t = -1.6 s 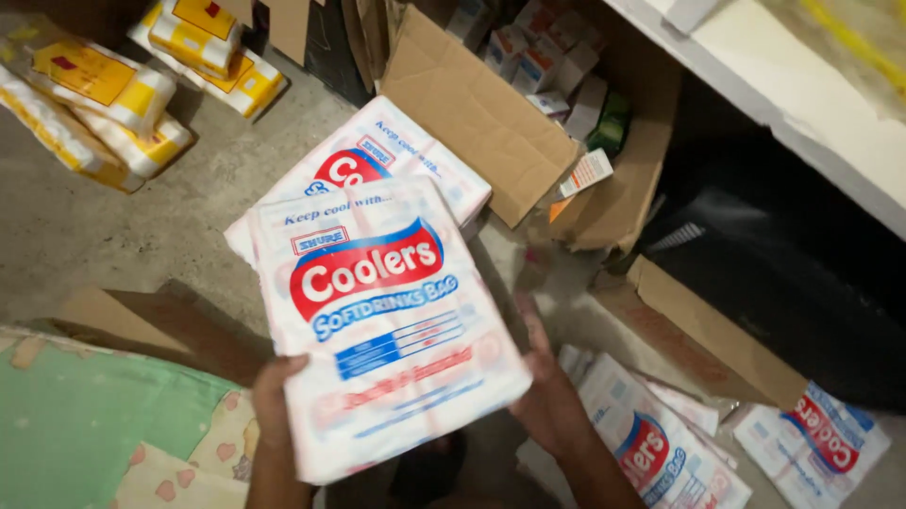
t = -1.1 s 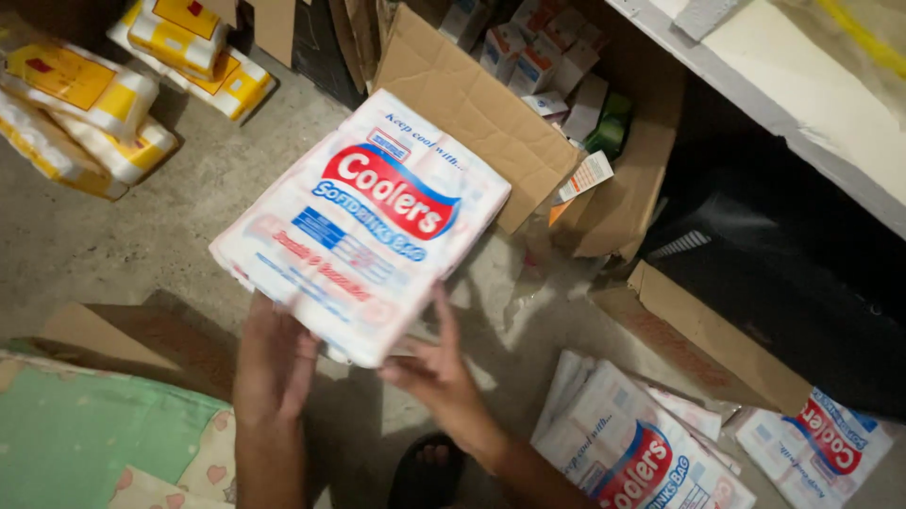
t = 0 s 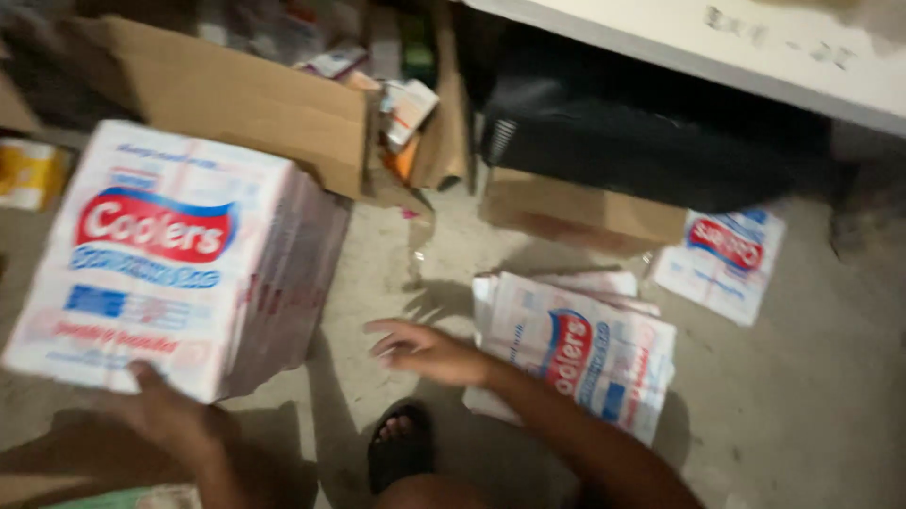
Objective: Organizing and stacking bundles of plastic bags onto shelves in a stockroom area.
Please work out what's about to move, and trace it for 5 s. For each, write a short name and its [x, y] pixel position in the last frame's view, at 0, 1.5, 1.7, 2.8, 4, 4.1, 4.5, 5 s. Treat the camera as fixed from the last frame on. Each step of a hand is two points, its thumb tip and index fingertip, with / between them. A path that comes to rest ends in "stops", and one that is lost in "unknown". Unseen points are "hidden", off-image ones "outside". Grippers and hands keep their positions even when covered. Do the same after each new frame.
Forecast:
Coolers plastic bag bundle: [149, 259] [177, 275] [177, 275] [177, 275] hidden hidden hidden hidden
Coolers plastic bag bundle: [578, 356] [530, 362] [505, 339] [179, 305] [164, 265] stops
Coolers plastic bag bundle: hidden [622, 361] [622, 361] [622, 361] [622, 361] [622, 361] [566, 363] [550, 327]
left hand: [137, 368]/[89, 365] [464, 373]/[468, 349] [447, 377]/[440, 352] [107, 425]/[32, 397] [431, 373]/[434, 355] [481, 370]/[480, 351] [509, 405]/[484, 376] [492, 357]/[447, 320]
right hand: [388, 363]/[369, 327] [558, 291]/[574, 287] [562, 279]/[558, 269] [314, 301]/[333, 218] [470, 285]/[468, 276] [516, 295]/[516, 281] [546, 332]/[562, 284] [551, 327]/[579, 295]

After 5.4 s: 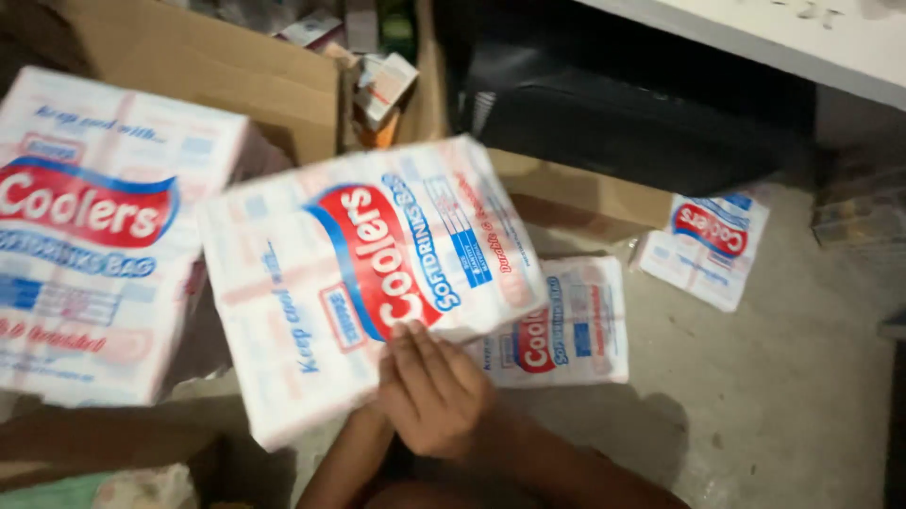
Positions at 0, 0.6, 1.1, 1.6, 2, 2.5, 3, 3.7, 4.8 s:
Coolers plastic bag bundle: [375, 283] [393, 309] [156, 294] [90, 286] [88, 271] [108, 251] [108, 251] [108, 251] hidden
Coolers plastic bag bundle: [549, 322] [549, 322] [549, 322] [549, 322] [549, 322] [549, 322] [546, 332] [484, 322] [17, 285]
left hand: [400, 311]/[420, 299] [245, 325]/[321, 277] outside/[2, 385] outside outside [405, 342]/[405, 324] [492, 362]/[473, 339] [425, 347]/[418, 301] outside
right hand: [390, 380]/[392, 349] [460, 260]/[462, 248] [281, 368]/[288, 299] [172, 480]/[173, 344] [163, 474]/[175, 335] [440, 320]/[442, 297] [589, 287]/[611, 304] [555, 269]/[525, 282] [172, 438]/[192, 323]

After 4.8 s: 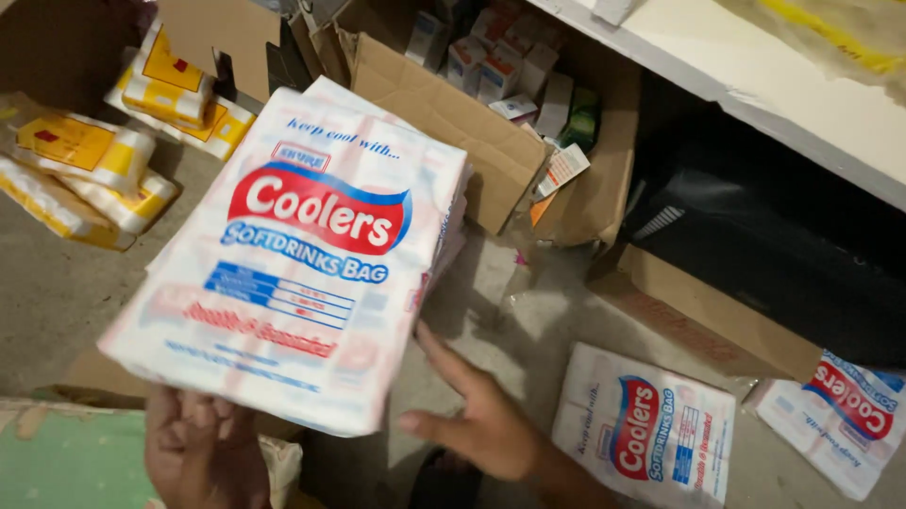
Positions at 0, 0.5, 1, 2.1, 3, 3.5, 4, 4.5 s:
Coolers plastic bag bundle: [297, 254] [292, 230] [275, 210] [275, 210] [275, 210] [275, 210] hidden hidden
Coolers plastic bag bundle: [647, 427] [647, 427] [647, 427] [612, 402] [486, 290] [267, 260] [270, 248] hidden
left hand: [208, 401]/[186, 358] [267, 351]/[174, 313] [525, 409]/[524, 381] [542, 432]/[535, 435] [386, 317]/[383, 229] [178, 223]/[168, 176] [249, 189]/[251, 151] [657, 492]/[677, 437]
right hand: [406, 423]/[417, 329] [358, 428]/[381, 321] [558, 368]/[565, 349] [634, 400]/[667, 381] [596, 310]/[601, 271] [345, 395]/[408, 244] [322, 370]/[409, 257] [726, 407]/[726, 404]

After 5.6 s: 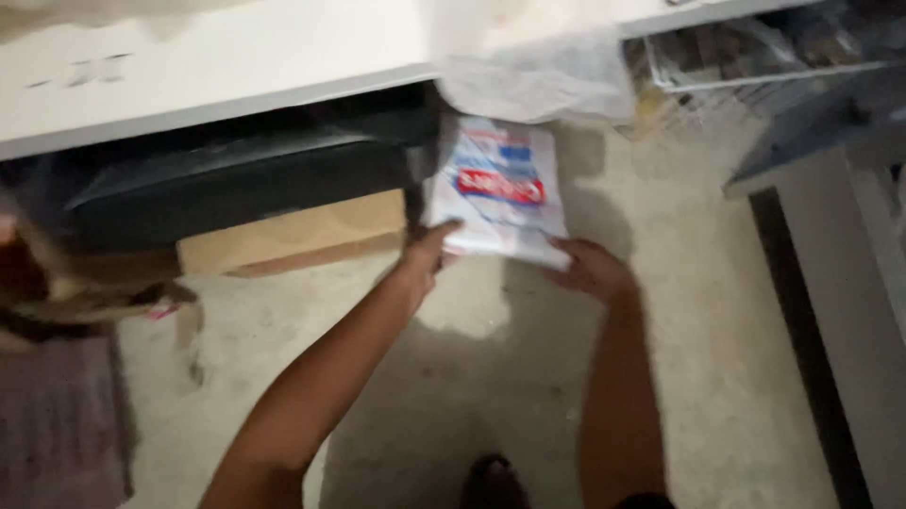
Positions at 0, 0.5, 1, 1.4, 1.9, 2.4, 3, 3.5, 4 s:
Coolers plastic bag bundle: [498, 191] outside outside outside outside outside outside outside outside
left hand: [460, 223]/[447, 219] outside outside outside outside outside outside outside outside
right hand: [554, 259]/[551, 245] [261, 497]/[247, 426] outside outside outside outside outside outside outside

